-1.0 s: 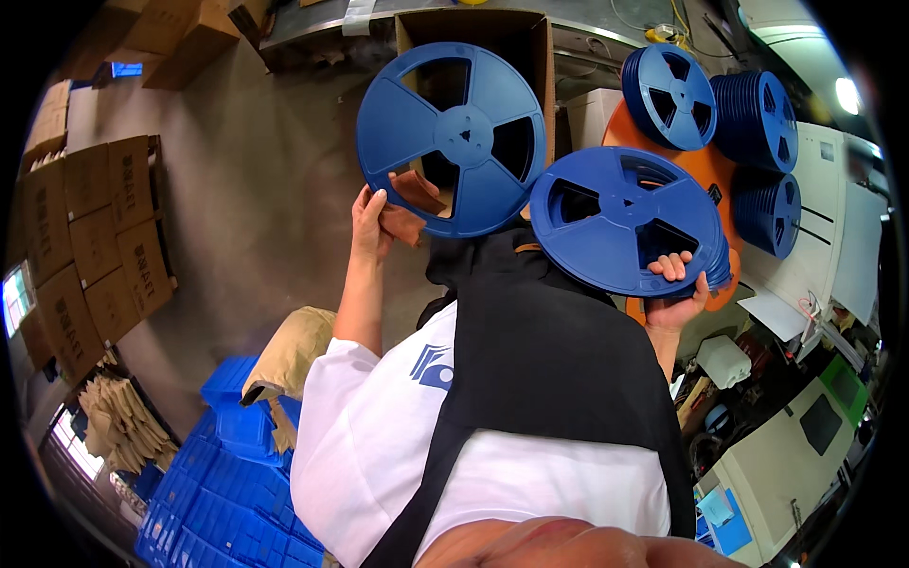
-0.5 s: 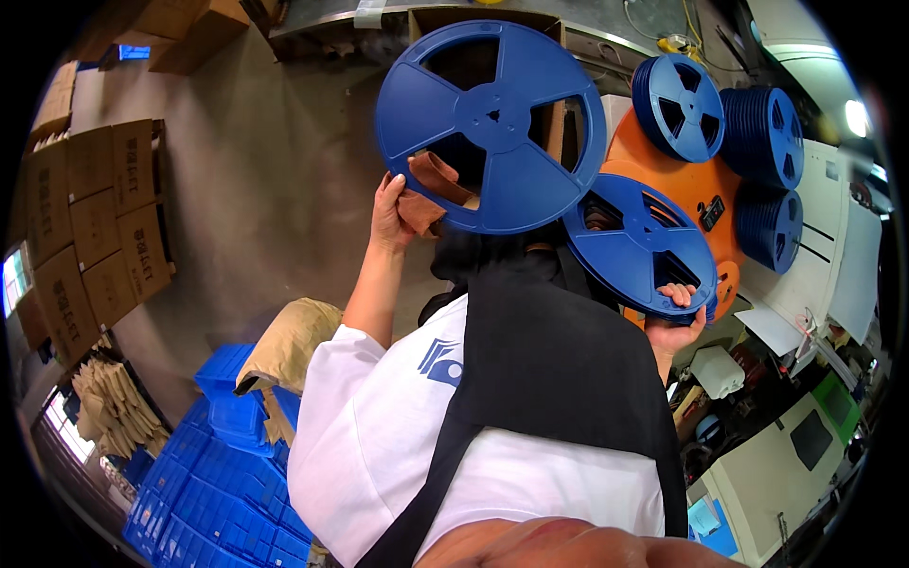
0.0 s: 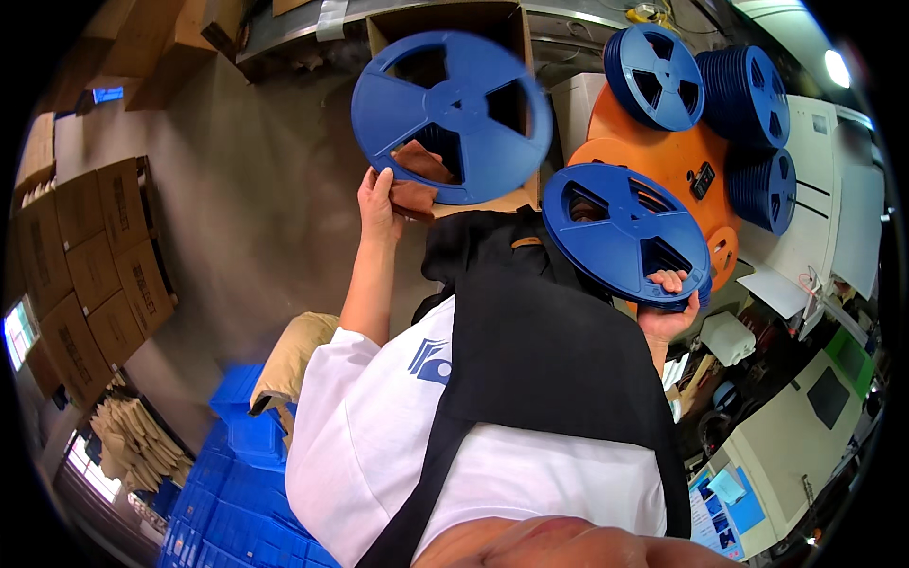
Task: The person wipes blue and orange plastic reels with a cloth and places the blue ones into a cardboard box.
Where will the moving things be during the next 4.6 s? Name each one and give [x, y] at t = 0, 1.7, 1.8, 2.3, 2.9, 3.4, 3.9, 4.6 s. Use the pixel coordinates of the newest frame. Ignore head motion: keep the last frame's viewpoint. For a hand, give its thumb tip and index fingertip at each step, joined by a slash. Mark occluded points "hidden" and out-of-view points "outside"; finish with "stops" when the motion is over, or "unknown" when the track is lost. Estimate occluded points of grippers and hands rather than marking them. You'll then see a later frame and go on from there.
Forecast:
brown cloth: [416, 179] hidden hidden [606, 167] [588, 208] [498, 191] [501, 191] [477, 234]
stack of blue reels: [629, 236] [626, 216] [628, 216] [641, 220] [631, 216] [626, 216] [621, 227] [646, 236]
blue plastic reel: [629, 227] [623, 211] [625, 211] [632, 213] [626, 211] [622, 211] [614, 218] [548, 133]
left hand: [392, 169]/[395, 157] [495, 205]/[534, 199] [495, 202]/[534, 194] [615, 217]/[648, 194] [574, 249]/[602, 247] [506, 236]/[537, 229] [508, 231]/[528, 224] [469, 192]/[479, 183]
right hand: [696, 294]/[686, 278] [709, 298]/[689, 289] [709, 300]/[690, 291] [708, 297]/[685, 289] [705, 308]/[681, 299] [709, 307]/[688, 297] [712, 278]/[689, 253] [694, 283]/[684, 264]

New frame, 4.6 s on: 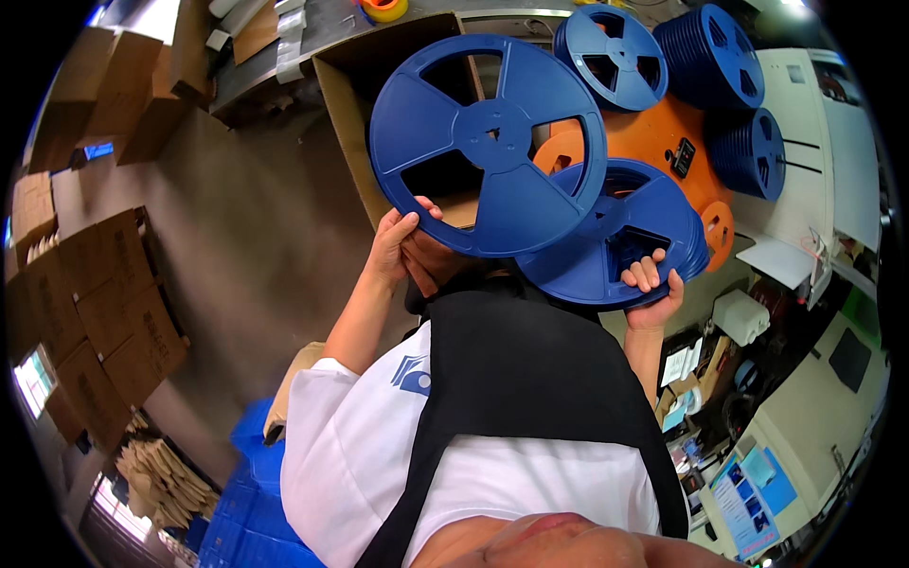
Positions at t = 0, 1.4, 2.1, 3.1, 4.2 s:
brown cloth: [430, 256] [427, 189] [621, 171] [498, 199] [390, 151]
stack of blue reels: [614, 231] [648, 214] [608, 190] [621, 215] [611, 224]
blue plastic reel: [609, 224] [646, 203] [607, 187] [554, 145] [425, 112]
left hand: [416, 215]/[428, 204] [427, 163]/[420, 152] [616, 233]/[651, 218] [470, 175]/[483, 150] [369, 138]/[362, 121]
right hand: [674, 274]/[660, 256] [728, 273]/[713, 256] [706, 284]/[676, 274] [688, 229]/[662, 208] [665, 266]/[653, 250]

